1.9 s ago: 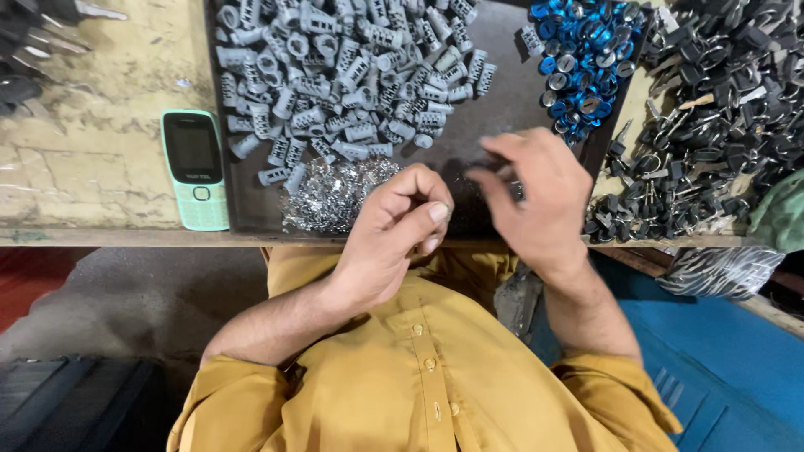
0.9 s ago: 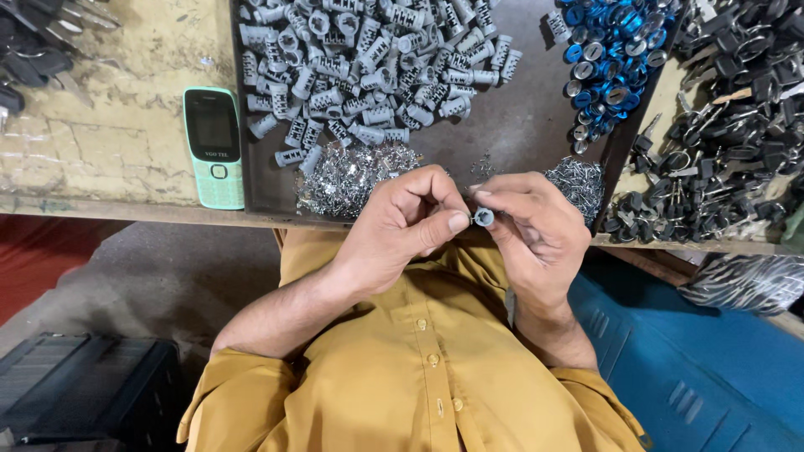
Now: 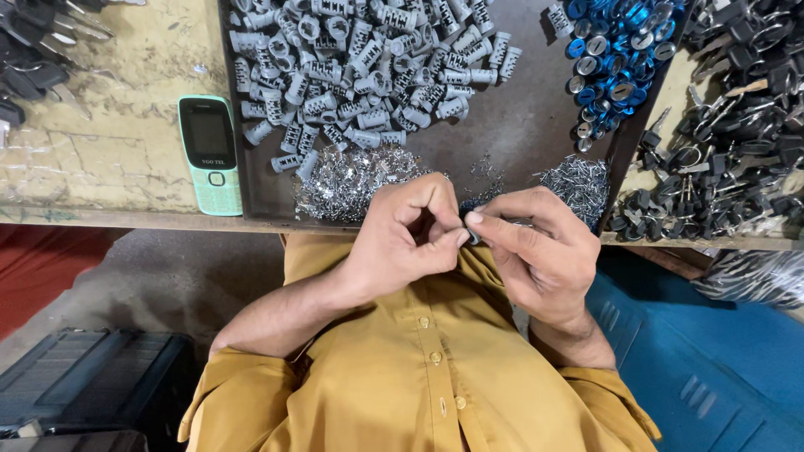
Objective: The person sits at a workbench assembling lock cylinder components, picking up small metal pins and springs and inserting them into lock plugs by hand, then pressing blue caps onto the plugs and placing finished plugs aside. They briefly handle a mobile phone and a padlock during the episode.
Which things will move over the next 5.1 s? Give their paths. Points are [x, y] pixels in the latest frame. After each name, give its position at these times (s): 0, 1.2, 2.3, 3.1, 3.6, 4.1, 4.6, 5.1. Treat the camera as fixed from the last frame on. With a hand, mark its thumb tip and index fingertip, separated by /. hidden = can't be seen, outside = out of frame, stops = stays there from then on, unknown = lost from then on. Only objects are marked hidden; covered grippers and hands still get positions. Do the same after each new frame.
grey slotted lock plug: [472, 235] [464, 232] hidden [471, 220] [466, 216] [462, 213] [457, 209] hidden
blue lock cap: hidden hidden hidden [481, 216] [461, 210] [443, 205] [465, 213] [470, 206]
black-headed keys on a ring: hidden hidden hidden hidden hidden [708, 171] [504, 220] [512, 232]
left hand: [464, 234]/[437, 231] [456, 233]/[440, 225] [432, 211]/[431, 204] [467, 234]/[462, 223] [452, 236]/[462, 201] [440, 207]/[447, 195] [467, 221]/[472, 200] [452, 235]/[473, 214]
right hand: [485, 228]/[474, 216] [477, 226]/[470, 208] [541, 135]/[554, 122] [484, 228]/[488, 207] [442, 240]/[462, 209] [684, 147]/[705, 137] [505, 218]/[511, 208] [492, 229]/[501, 215]

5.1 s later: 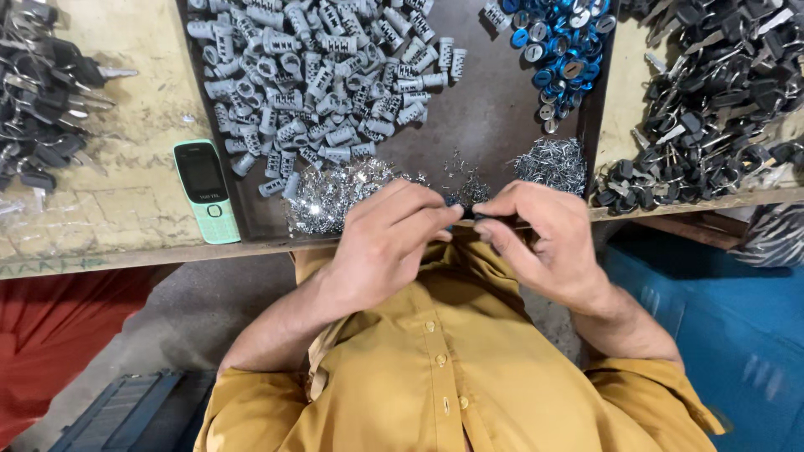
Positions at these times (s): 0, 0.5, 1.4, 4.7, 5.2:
blue lock cap: [452, 203] [408, 196] [387, 185] [378, 182] [377, 179]
black-headed keys on a ring: [500, 222] [518, 193] [611, 167] hidden hidden
left hand: [442, 234]/[454, 209] [400, 197]/[405, 180] [390, 188]/[385, 170] [387, 184]/[376, 165] [386, 182]/[375, 163]
right hand: [480, 222]/[486, 207] [518, 188]/[515, 177] [601, 170]/[631, 143] unknown

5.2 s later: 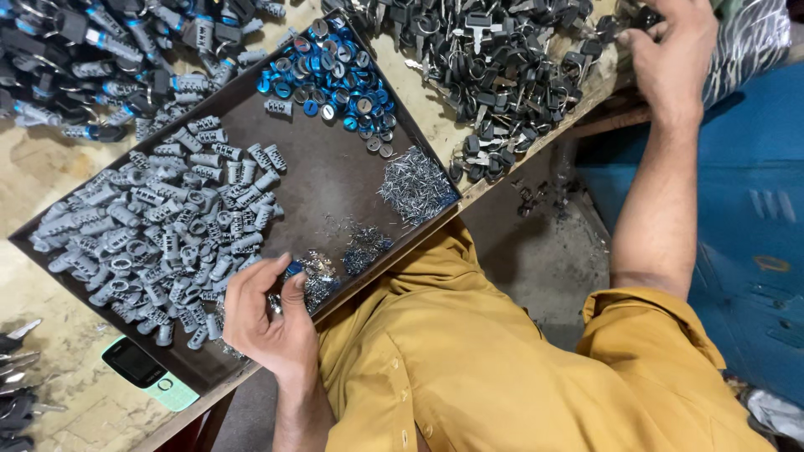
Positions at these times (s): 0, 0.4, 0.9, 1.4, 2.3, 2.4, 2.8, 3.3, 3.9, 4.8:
blue lock cap: [293, 269] [294, 268] [287, 261] [278, 259] [301, 260] [306, 261] [333, 259] [320, 258] stops
black-headed keys on a ring: hidden hidden [595, 51] [543, 53] [451, 180] [438, 183] [391, 202] [386, 158] hidden hidden
left hand: [303, 266]/[283, 258] [300, 264]/[283, 256] [291, 258]/[275, 251] [280, 262]/[266, 250] [302, 266]/[290, 253] [307, 263]/[295, 250] [343, 263]/[322, 249] [330, 258]/[313, 247] [326, 261]/[311, 248] [321, 256]/[307, 244]

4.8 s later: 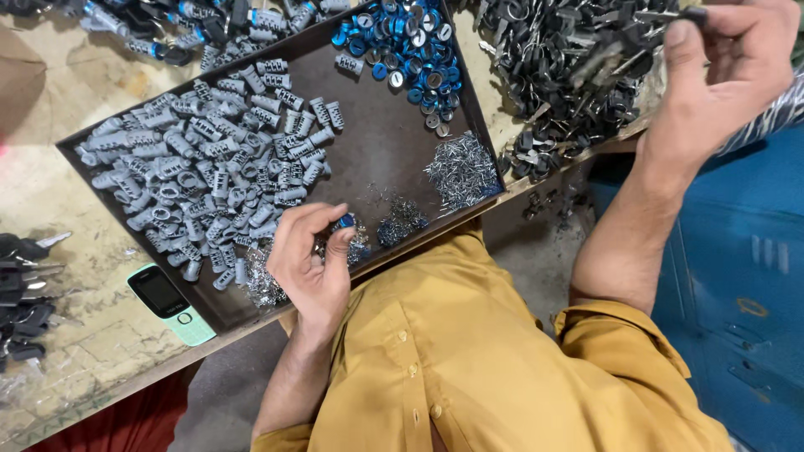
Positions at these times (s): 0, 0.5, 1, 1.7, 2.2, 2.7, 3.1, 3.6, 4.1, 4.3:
grey slotted lock plug: hidden hidden hidden hidden hidden hidden [344, 232] [364, 185] [383, 142] [367, 131]
blue lock cap: [345, 221] [350, 219] [367, 207] [390, 191] [385, 191] [371, 193] [353, 225] [390, 231] [391, 137] [373, 124]
black-headed keys on a ring: hidden hidden hidden hidden [616, 18] [660, 43] [383, 222] [404, 224] [414, 125] [389, 102]
left hand: [354, 221]/[340, 207] [359, 219]/[344, 204] [398, 196]/[384, 181] [406, 188]/[393, 175] [397, 186]/[386, 174] [381, 188]/[372, 175] [370, 222]/[357, 208] [386, 238]/[381, 219] [355, 222]/[321, 199] [315, 235]/[299, 228]

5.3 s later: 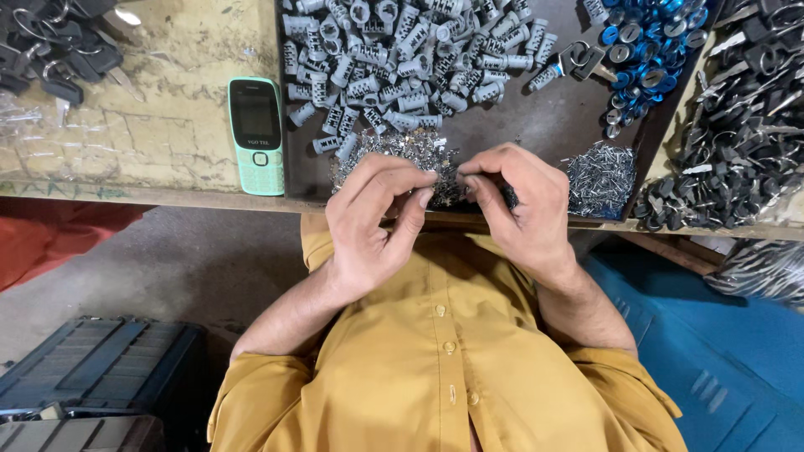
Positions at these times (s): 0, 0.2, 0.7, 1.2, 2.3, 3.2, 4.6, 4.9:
left hand: [423, 189]/[425, 177] [448, 211]/[442, 197] [463, 245]/[464, 239] [456, 211]/[447, 208] [500, 205]/[491, 204] [496, 198]/[490, 199] [507, 202]/[507, 210] [508, 201]/[507, 207]
right hand: [474, 176]/[471, 166] [474, 195]/[475, 186] [470, 245]/[479, 239] [520, 169]/[523, 147] [525, 210]/[520, 200] [585, 190]/[597, 163] [515, 208]/[533, 209] [515, 208]/[532, 208]

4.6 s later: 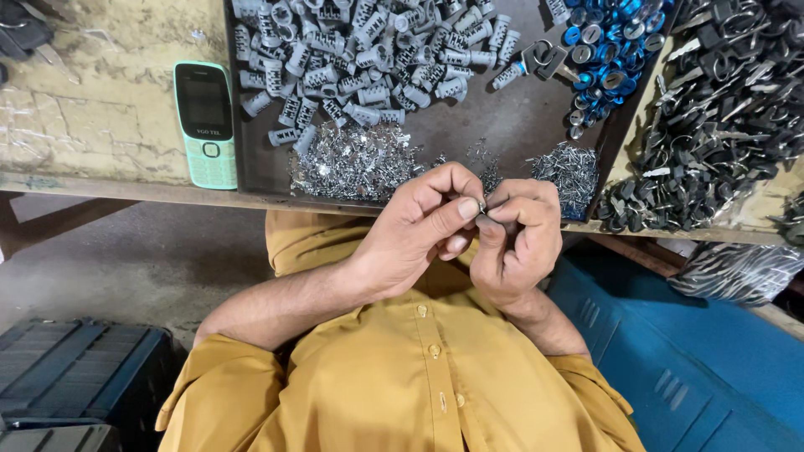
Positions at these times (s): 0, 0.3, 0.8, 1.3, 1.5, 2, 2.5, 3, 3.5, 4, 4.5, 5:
grey slotted lock plug: hidden hidden hidden [520, 119] [474, 188] [472, 208] [468, 213] [465, 205] hidden hidden hidden hidden
left hand: [472, 201]/[473, 209] [474, 201]/[473, 206] [470, 197]/[465, 201] [442, 184]/[433, 188] [454, 191]/[448, 195] [453, 207]/[444, 207] [453, 217]/[439, 214] [450, 209]/[438, 206] [428, 189]/[424, 182] [422, 195]/[425, 178] [418, 185]/[423, 170] [419, 185]/[424, 171]
right hand: [481, 207]/[499, 208] [481, 207]/[498, 208] [484, 188]/[503, 173] [499, 138]/[513, 112] [481, 193]/[498, 179] [474, 211]/[482, 191] [474, 209]/[478, 198] [470, 204]/[481, 195] [444, 180]/[459, 158] [468, 58]/[476, 33] [519, 21]/[534, 3] [597, 49]/[600, 35]

